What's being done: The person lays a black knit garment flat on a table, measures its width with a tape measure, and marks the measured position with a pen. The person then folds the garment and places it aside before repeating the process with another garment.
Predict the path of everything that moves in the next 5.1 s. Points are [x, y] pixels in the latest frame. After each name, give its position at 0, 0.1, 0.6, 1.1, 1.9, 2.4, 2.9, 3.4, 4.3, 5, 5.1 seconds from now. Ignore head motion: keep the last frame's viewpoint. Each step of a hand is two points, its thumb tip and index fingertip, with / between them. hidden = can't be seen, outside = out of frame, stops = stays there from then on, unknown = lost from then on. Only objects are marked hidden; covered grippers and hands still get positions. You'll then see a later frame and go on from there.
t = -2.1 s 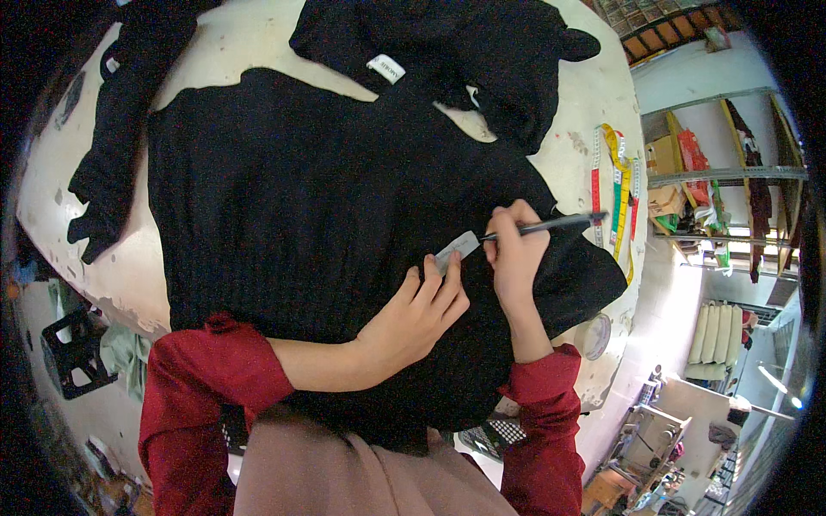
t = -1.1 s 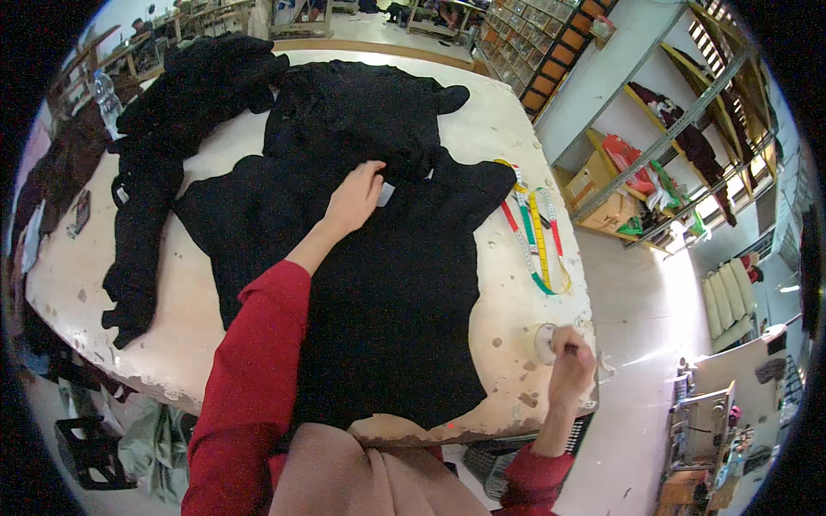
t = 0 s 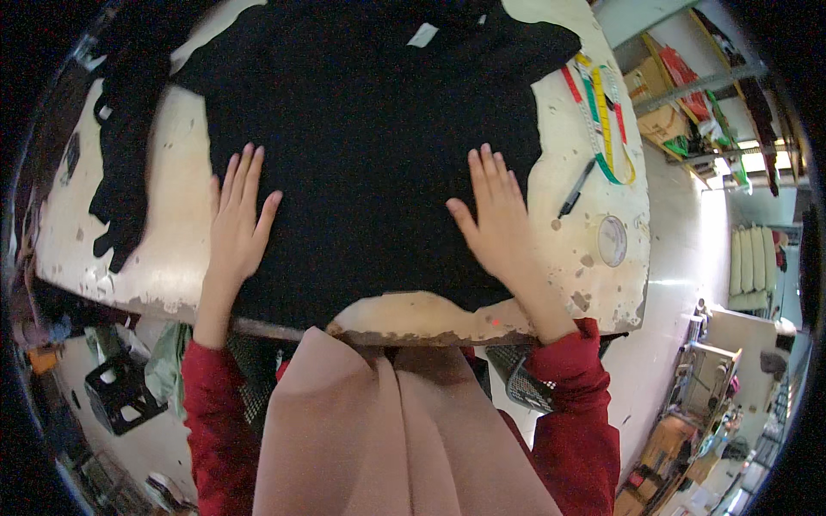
black knit garment: [374, 155] [367, 145] [366, 164] [373, 151] [364, 91] [381, 103] [365, 98] [302, 141] [349, 247] [355, 137] [339, 149]
left hand: [278, 197]/[257, 153] [280, 189]/[261, 143] [284, 299]/[280, 266] [237, 292]/[239, 279] [416, 182]/[418, 163] [375, 196]/[375, 195] [290, 235]/[306, 220] [169, 279]/[155, 275] [198, 370]/[197, 370] [240, 328]/[242, 311] [258, 319]/[257, 306]
right hand: [446, 202]/[473, 151] [446, 190]/[473, 142] [519, 227]/[511, 200] [530, 253]/[546, 244] [440, 260]/[463, 238] [454, 273]/[490, 270] [517, 212]/[538, 179] [539, 184]/[550, 184] [340, 65]/[359, 57] [587, 119]/[596, 119] [510, 139]/[518, 123]

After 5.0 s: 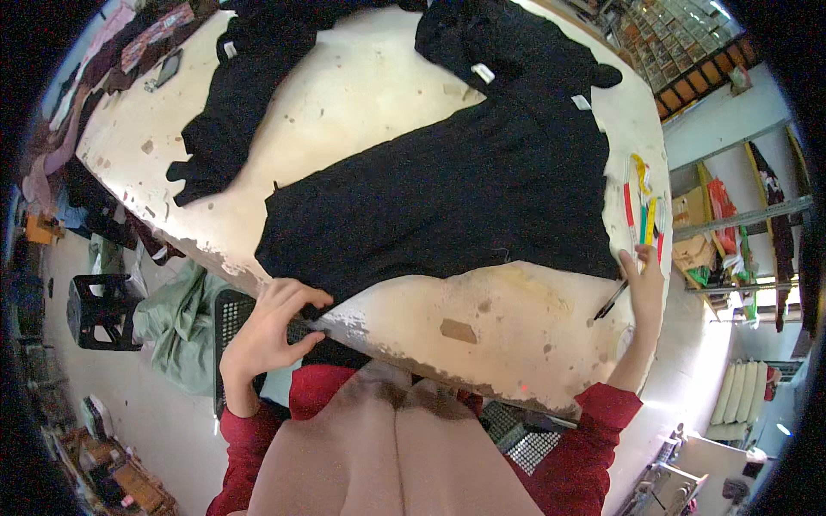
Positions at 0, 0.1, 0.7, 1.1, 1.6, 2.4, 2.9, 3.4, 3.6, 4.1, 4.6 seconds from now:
black knit garment: [465, 193] [449, 199] [447, 189] [437, 194] [436, 190] [448, 190] [471, 257] [489, 241] [494, 242] [500, 243] [450, 237]
left hand: [304, 313]/[316, 299] [323, 312]/[329, 300] [365, 267]/[369, 252] [356, 281]/[359, 267] [315, 280]/[325, 274] [299, 308]/[310, 293] [459, 254]/[500, 240] [425, 181]/[439, 194] [431, 204]/[417, 169] [477, 236]/[487, 194] [427, 208]/[401, 175]
right hand: [635, 238]/[641, 239] [577, 239]/[586, 228] [437, 266]/[433, 255] [433, 261]/[429, 253] [439, 262]/[432, 254] [514, 232]/[521, 211] [426, 323]/[418, 285] [505, 200]/[502, 184] [494, 204]/[480, 195] [552, 242]/[579, 207] [467, 228]/[484, 190]

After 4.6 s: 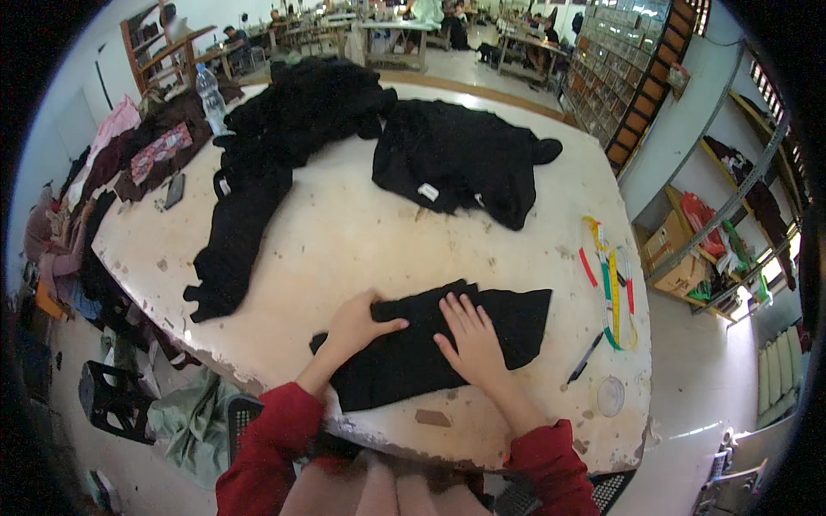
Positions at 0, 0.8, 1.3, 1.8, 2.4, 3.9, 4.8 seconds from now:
black knit garment: [419, 346] [311, 201] [323, 198] stops
black knit garment: [456, 157] [456, 157] [456, 157] [484, 242] [429, 297] [422, 318] [495, 319]
black pen: [585, 357] [585, 357] hidden hidden [591, 344] [617, 395] [617, 395]
left hand: [404, 323]/[381, 298] [280, 205]/[263, 208] [407, 220]/[375, 181] [350, 144]/[346, 137] [331, 378]/[319, 314] [329, 364]/[370, 336] [407, 350]/[442, 296]
right hand: [439, 335]/[449, 300] [494, 247]/[518, 222] [531, 114]/[532, 98] [716, 121]/[720, 97] [584, 355]/[596, 366] [424, 342]/[435, 311] [506, 290]/[514, 261]

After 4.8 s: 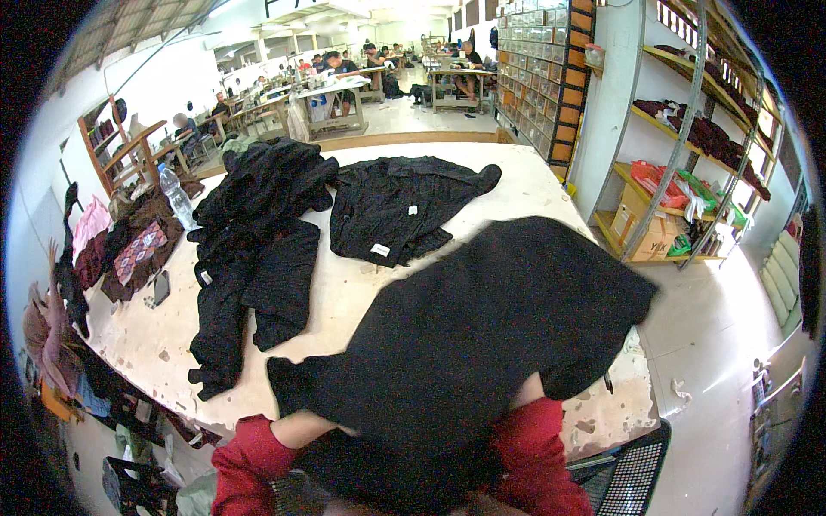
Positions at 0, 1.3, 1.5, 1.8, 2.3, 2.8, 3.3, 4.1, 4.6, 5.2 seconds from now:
black knit garment: [471, 342] [409, 385] [403, 396] [393, 388] [383, 344] [373, 332] [403, 380] [410, 424] [390, 404] [440, 404]
left hand: [370, 370]/[393, 324] [312, 329]/[312, 299] [299, 348]/[313, 338] [248, 330]/[288, 319] [251, 293]/[263, 256] [191, 233]/[216, 222] [338, 416]/[322, 379] [291, 458]/[285, 447] [256, 442]/[246, 430] [397, 359]/[394, 345]
right hand: [458, 309]/[461, 283] [413, 384]/[413, 351] [373, 397]/[373, 384] [376, 336]/[380, 349] [443, 234]/[451, 216] [558, 165]/[549, 135] [497, 392]/[502, 352] [347, 354]/[363, 349] [412, 292]/[417, 281] [547, 362]/[545, 361]

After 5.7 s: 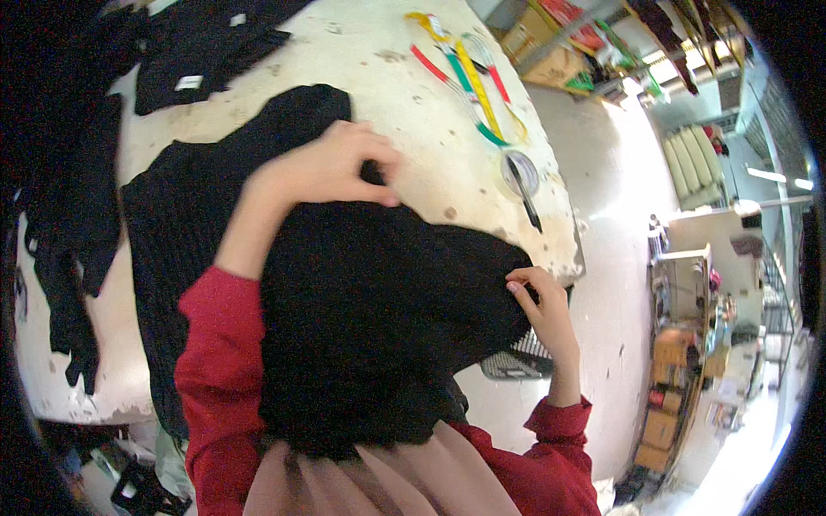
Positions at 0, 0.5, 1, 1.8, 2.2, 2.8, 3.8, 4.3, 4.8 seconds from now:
black knit garment: [336, 290] [344, 301] [349, 297] [380, 319] [384, 313] [318, 292] [309, 280] [268, 284] [234, 274]
left hand: [383, 210]/[374, 190] [386, 200]/[376, 198] [387, 168]/[376, 160] [334, 204]/[331, 182] [377, 184]/[368, 168] [384, 127]/[392, 122] [188, 99]/[183, 105] [163, 167]/[164, 181] [131, 189]/[124, 189]
right hand: [507, 285]/[510, 279] [491, 325]/[506, 312] [514, 396]/[511, 389] [612, 347]/[597, 330] [617, 357]/[596, 352] [413, 309]/[414, 276] [425, 203]/[442, 186] [206, 131]/[217, 136] [199, 128]/[202, 112]

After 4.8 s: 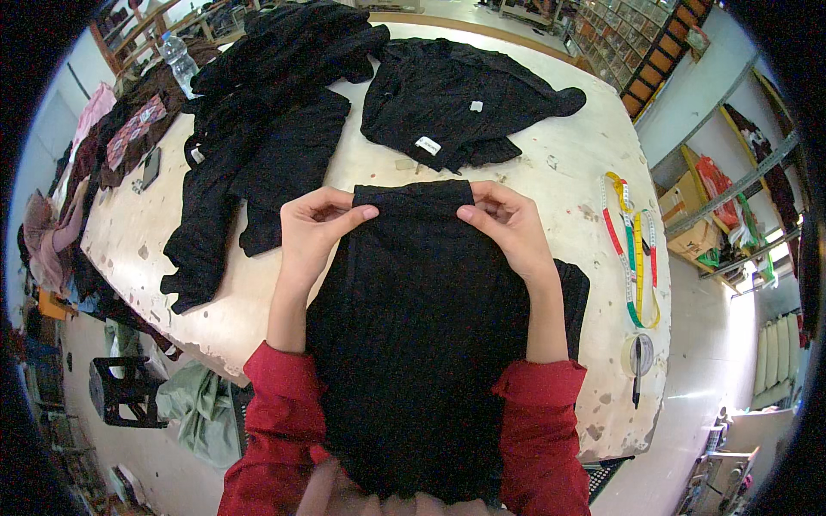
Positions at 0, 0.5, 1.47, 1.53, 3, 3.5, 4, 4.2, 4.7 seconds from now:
black knit garment: [416, 335] [422, 334] [423, 384] [426, 382] [407, 392] [413, 384] [425, 383] [424, 383] [438, 384]
left hand: [370, 213]/[362, 208] [364, 204]/[352, 203] [335, 350]/[330, 354] [338, 364]/[333, 365] [365, 285]/[362, 262] [368, 256]/[372, 243] [343, 350]/[333, 349] [335, 353]/[321, 354] [406, 312]/[384, 260]
right hand: [456, 212]/[459, 197] [466, 203]/[471, 196] [442, 241]/[457, 236] [441, 252]/[454, 243] [389, 281]/[398, 264] [393, 255]/[397, 244] [394, 240]/[402, 237] [393, 244]/[402, 239] [403, 283]/[412, 239]

